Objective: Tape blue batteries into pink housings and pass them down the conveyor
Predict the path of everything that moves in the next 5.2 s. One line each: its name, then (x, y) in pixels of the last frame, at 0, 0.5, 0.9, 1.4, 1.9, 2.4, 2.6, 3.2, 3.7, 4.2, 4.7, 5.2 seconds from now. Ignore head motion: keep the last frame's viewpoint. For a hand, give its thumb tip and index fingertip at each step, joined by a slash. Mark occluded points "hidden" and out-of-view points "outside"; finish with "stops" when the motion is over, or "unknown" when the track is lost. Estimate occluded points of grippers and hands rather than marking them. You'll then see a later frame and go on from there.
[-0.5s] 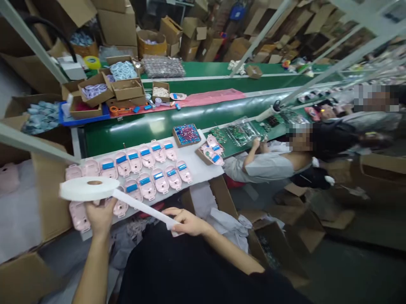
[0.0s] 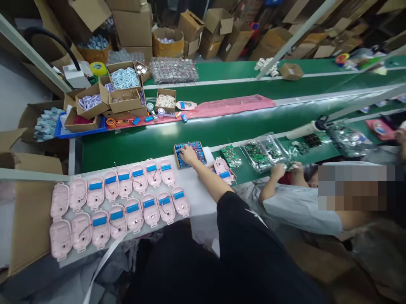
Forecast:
white tape roll: (27, 276) (32, 298) outside outside outside outside outside outside (55, 244) (67, 231) (65, 251) (47, 271)
blue battery: hidden (179, 165) (88, 294) outside (37, 297) (81, 225) (83, 226) stops
right hand: (181, 154)/(179, 151) (180, 167)/(178, 162) outside/(80, 286) outside (20, 288)/(38, 274) (79, 230)/(78, 224) (79, 228)/(81, 225) (31, 289)/(48, 258) (80, 285)/(83, 271) (118, 262)/(128, 263) (184, 156)/(183, 155) (183, 158)/(184, 158)

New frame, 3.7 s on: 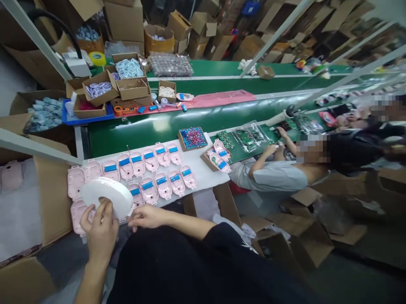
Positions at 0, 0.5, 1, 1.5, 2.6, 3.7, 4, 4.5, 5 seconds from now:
white tape roll: (107, 198) (119, 184) (121, 198) (110, 214) (107, 216) (128, 215) (128, 215) (126, 217) (116, 215)
blue battery: hidden hidden hidden hidden (146, 208) (165, 214) (158, 206) (154, 209) (146, 203)
left hand: (110, 216)/(105, 202) (135, 197)/(123, 184) (140, 207)/(126, 196) (131, 223)/(115, 213) (105, 236)/(111, 220) (118, 236)/(132, 219) (116, 236)/(133, 219) (114, 238)/(131, 222) (112, 235)/(126, 216)
right hand: (129, 232)/(127, 226) (159, 210)/(165, 213) (189, 139)/(187, 138) (188, 141)/(188, 141) (151, 203)/(155, 201) (164, 224)/(167, 217) (154, 212)/(161, 209) (151, 221)/(158, 210) (143, 210)/(151, 195)

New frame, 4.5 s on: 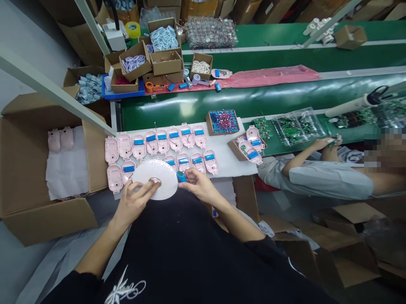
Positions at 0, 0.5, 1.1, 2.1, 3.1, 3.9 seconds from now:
white tape roll: (155, 179) (147, 176) (94, 201) (95, 168) (169, 161) (125, 177)
blue battery: (181, 177) (173, 171) (122, 144) stops
left hand: (144, 193)/(159, 183) (142, 190)/(154, 178) (93, 214)/(98, 201) (105, 181)/(99, 170) (179, 171)/(167, 160) (123, 193)/(131, 178)
right hand: (177, 185)/(183, 178) (170, 176)/(177, 166) (125, 147)/(124, 143) (118, 152)/(119, 149) (221, 117)/(219, 119) (145, 159)/(145, 160)

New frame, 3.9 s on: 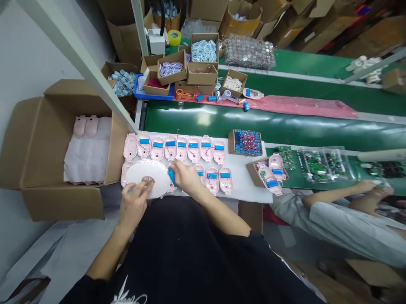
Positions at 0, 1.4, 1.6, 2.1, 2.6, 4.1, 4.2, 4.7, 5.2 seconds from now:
white tape roll: (148, 179) (92, 191) (91, 176) (172, 161) (177, 178) (226, 184) (227, 184) (208, 184) (122, 211)
blue battery: (171, 175) (129, 144) stops
blue battery: hidden hidden hidden hidden hidden (262, 193) (258, 186) (229, 180) (157, 165)
left hand: (142, 194)/(153, 181) (99, 203)/(92, 192) (103, 189)/(93, 179) (180, 173)/(169, 158) (190, 190)/(171, 177) (219, 199)/(230, 188) (220, 198)/(232, 189) (203, 200)/(212, 186) (127, 226)/(129, 209)
right hand: (173, 167)/(171, 166) (126, 149)/(127, 142) (120, 168)/(124, 154) (215, 161)/(218, 162) (251, 126)/(246, 128) (276, 180)/(263, 181) (273, 176)/(260, 175) (233, 190)/(224, 176) (154, 166)/(157, 158)

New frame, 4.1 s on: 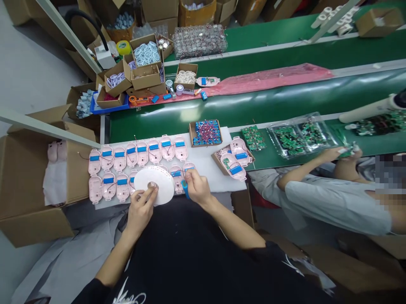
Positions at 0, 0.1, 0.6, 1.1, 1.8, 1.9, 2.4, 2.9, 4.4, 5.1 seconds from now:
white tape roll: (154, 185) (155, 185) (141, 188) (81, 226) (67, 234) (68, 232) (88, 195) (206, 133) (174, 194) (157, 188)
blue battery: (185, 187) (183, 181) (162, 180) (110, 177) (95, 188) (92, 187) (95, 183) stops
left hand: (147, 201)/(157, 189) (148, 200)/(158, 189) (133, 205)/(143, 189) (81, 240)/(83, 224) (61, 249)/(64, 233) (63, 247)/(65, 231) (85, 209)/(77, 199) (152, 198)/(153, 195) (164, 217)/(168, 204) (157, 212)/(159, 188)
right hand: (186, 174)/(182, 176) (183, 170)/(180, 170) (156, 190)/(157, 177) (103, 180)/(109, 171) (91, 191)/(96, 189) (87, 192)/(93, 191) (77, 217)/(89, 201) (206, 140)/(208, 142) (178, 216)/(179, 212) (169, 209)/(170, 208)

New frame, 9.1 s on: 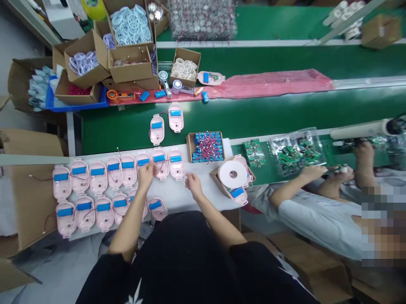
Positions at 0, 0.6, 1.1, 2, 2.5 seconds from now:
pink housing with battery: (157, 129) (157, 129) (157, 129) (169, 117) (171, 117)
pink housing with battery: (176, 164) (180, 167) (146, 117) (154, 111) (154, 111)
pink housing with battery: (160, 164) (160, 161) (156, 166) (129, 120) (131, 120)
left hand: (154, 161)/(156, 165) (158, 173)/(161, 175) (157, 178)/(157, 180) (147, 132)/(146, 136) (195, 153)/(191, 149)
right hand: (186, 171)/(185, 176) (183, 182)/(184, 186) (147, 122)/(148, 127) (172, 125)/(176, 122) (210, 130)/(209, 136)

